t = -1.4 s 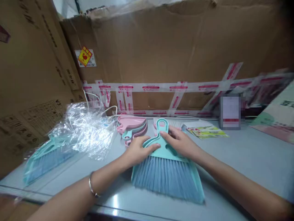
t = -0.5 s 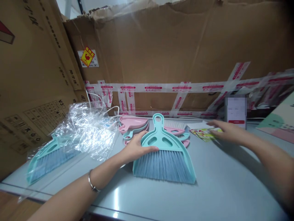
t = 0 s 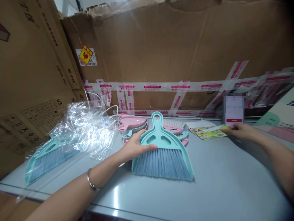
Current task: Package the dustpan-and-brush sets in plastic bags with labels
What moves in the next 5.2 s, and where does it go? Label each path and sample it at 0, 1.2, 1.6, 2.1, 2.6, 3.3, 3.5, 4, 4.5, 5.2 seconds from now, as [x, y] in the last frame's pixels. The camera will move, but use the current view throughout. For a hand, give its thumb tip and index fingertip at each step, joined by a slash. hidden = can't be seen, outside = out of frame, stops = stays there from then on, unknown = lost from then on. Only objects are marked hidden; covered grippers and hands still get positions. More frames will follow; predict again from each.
teal dustpan and brush set: [161, 150] [159, 142] [157, 137] [167, 132] [168, 133] [185, 120] [191, 115] [195, 116] [192, 120] [184, 135]
yellow-green paper label: [212, 132] [167, 145] [164, 139] [176, 134] [179, 136] hidden hidden hidden hidden hidden
clear plastic bag: [93, 130] [93, 130] [93, 130] [93, 130] [97, 130] [140, 131] [142, 133] [143, 137] [143, 137] [141, 125]
left hand: [158, 146]/[153, 135] [155, 138]/[146, 129] [154, 137]/[144, 127] [141, 122]/[132, 109] [91, 124]/[91, 124] [138, 133]/[139, 125] [137, 132]/[141, 127] [142, 136]/[143, 122] [115, 117]/[123, 110] [134, 125]/[135, 126]
right hand: [220, 127]/[230, 132] [175, 135]/[179, 134] [181, 131]/[196, 119] [171, 135]/[172, 135] [172, 135]/[173, 134] [191, 122]/[189, 116] [195, 117]/[197, 110] [201, 120]/[203, 112] [199, 121]/[199, 113] unknown

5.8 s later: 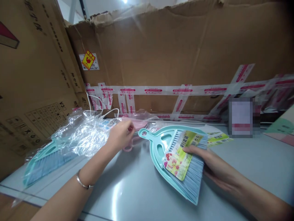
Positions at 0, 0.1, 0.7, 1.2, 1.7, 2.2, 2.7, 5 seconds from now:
teal dustpan and brush set: [177, 155] [177, 154] [169, 152] [173, 146] [172, 142] [161, 138] [165, 145] outside
yellow-green paper label: [181, 155] [182, 153] [174, 156] [178, 153] [179, 150] [165, 145] [164, 146] outside
clear plastic bag: [143, 124] [147, 124] [156, 129] [159, 129] [166, 128] [158, 129] [163, 137] hidden
left hand: [133, 128]/[132, 132] [139, 132]/[137, 136] [151, 140]/[149, 143] [157, 147]/[157, 145] [165, 150]/[156, 137] [154, 146]/[147, 130] [153, 145]/[149, 134] outside
right hand: [179, 148]/[177, 140] [179, 147]/[177, 140] [173, 153]/[173, 143] [174, 151]/[176, 140] [175, 151]/[177, 139] [179, 139]/[183, 147] [177, 143]/[174, 139] unknown

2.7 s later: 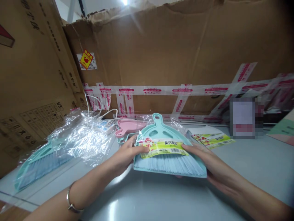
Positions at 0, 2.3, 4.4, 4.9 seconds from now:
yellow-green paper label: [163, 148] outside stops
clear plastic bag: [162, 139] outside stops
left hand: [151, 147]/[147, 135] outside [122, 140]/[122, 135] [107, 130]/[103, 130]

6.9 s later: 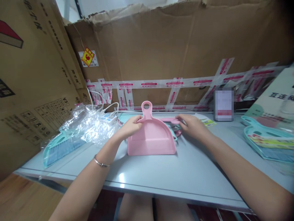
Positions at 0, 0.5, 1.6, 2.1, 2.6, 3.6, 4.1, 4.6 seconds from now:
pink brush with white bristles: [171, 120] [176, 125] [153, 134] [151, 137] [152, 135] [150, 138] stops
left hand: [143, 124]/[148, 123] [144, 125]/[152, 119] [152, 120]/[151, 125] [153, 121]/[152, 126] [152, 119]/[151, 123] [150, 116]/[144, 126] stops
right hand: [179, 121]/[176, 121] [183, 113]/[179, 110] [159, 124]/[160, 119] [157, 127]/[154, 128] [158, 126]/[155, 126] [157, 129]/[152, 128] [178, 116]/[175, 116] unknown

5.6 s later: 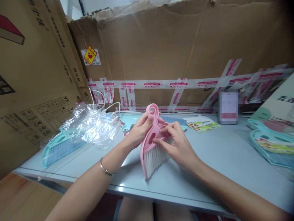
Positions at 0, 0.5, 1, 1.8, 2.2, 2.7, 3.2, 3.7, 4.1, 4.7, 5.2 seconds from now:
pink dustpan: [152, 145] [147, 137] [154, 147] [162, 153] [161, 152] [161, 151] [160, 151] [159, 149] [157, 148] [154, 136] [155, 131]
pink brush with white bristles: [155, 142] [166, 134] [157, 143] [161, 148] [160, 149] [160, 148] [159, 147] [158, 146] [156, 145] [154, 133] [155, 129]
yellow-green paper label: [203, 126] [203, 126] [203, 126] [203, 126] [203, 126] [203, 126] [203, 126] [196, 136] [193, 140] [159, 143] [161, 137]
left hand: [153, 115]/[159, 117] [139, 103]/[146, 106] [162, 122]/[165, 115] [160, 124]/[162, 124] [159, 125]/[163, 126] [156, 116]/[163, 123] [162, 128]/[162, 125] [159, 128]/[159, 127] [157, 126]/[158, 125] [149, 116]/[151, 119] [145, 112]/[147, 116]
right hand: [154, 137]/[160, 135] [166, 131]/[171, 132] [158, 133]/[164, 139] [160, 133]/[161, 139] [160, 134]/[162, 139] [160, 133]/[160, 137] [159, 133]/[163, 141] [200, 127]/[206, 130] [193, 135]/[200, 132] [160, 136]/[165, 135] [163, 128]/[172, 119]

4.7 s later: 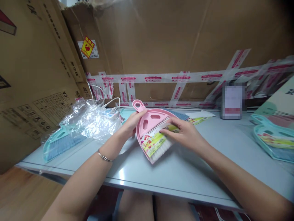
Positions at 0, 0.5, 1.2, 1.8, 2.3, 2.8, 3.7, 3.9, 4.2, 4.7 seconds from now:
pink dustpan: [154, 131] [155, 126] [165, 123] [167, 120] [173, 118] [185, 114] [171, 127] [164, 131] [169, 122] [170, 121]
pink brush with white bristles: [153, 128] [155, 124] [164, 118] [167, 117] [173, 115] [184, 112] [169, 122] [163, 126] [168, 119] [170, 117]
yellow-green paper label: [158, 138] [161, 132] [167, 121] [173, 121] [181, 119] [197, 115] [177, 125] [170, 130] [175, 124] [175, 124]
clear plastic bag: [99, 123] [99, 123] [99, 123] [99, 123] [100, 118] [125, 101] [151, 103] [144, 107] [149, 102] [157, 102]
left hand: [149, 110]/[151, 114] [145, 107]/[147, 110] [161, 129]/[147, 114] [152, 122]/[145, 119] [107, 126]/[111, 119] [117, 113]/[119, 116] [146, 119]/[154, 113] [152, 120]/[153, 120] [156, 122]/[157, 124] [159, 125]/[161, 126]
right hand: [160, 131]/[165, 130] [164, 123]/[172, 114] [170, 116]/[173, 112] [177, 115]/[179, 112] [184, 114]/[187, 110] [195, 109]/[194, 103] [177, 119]/[176, 115] [171, 123]/[169, 120] [178, 120]/[176, 116] [177, 121]/[175, 116]

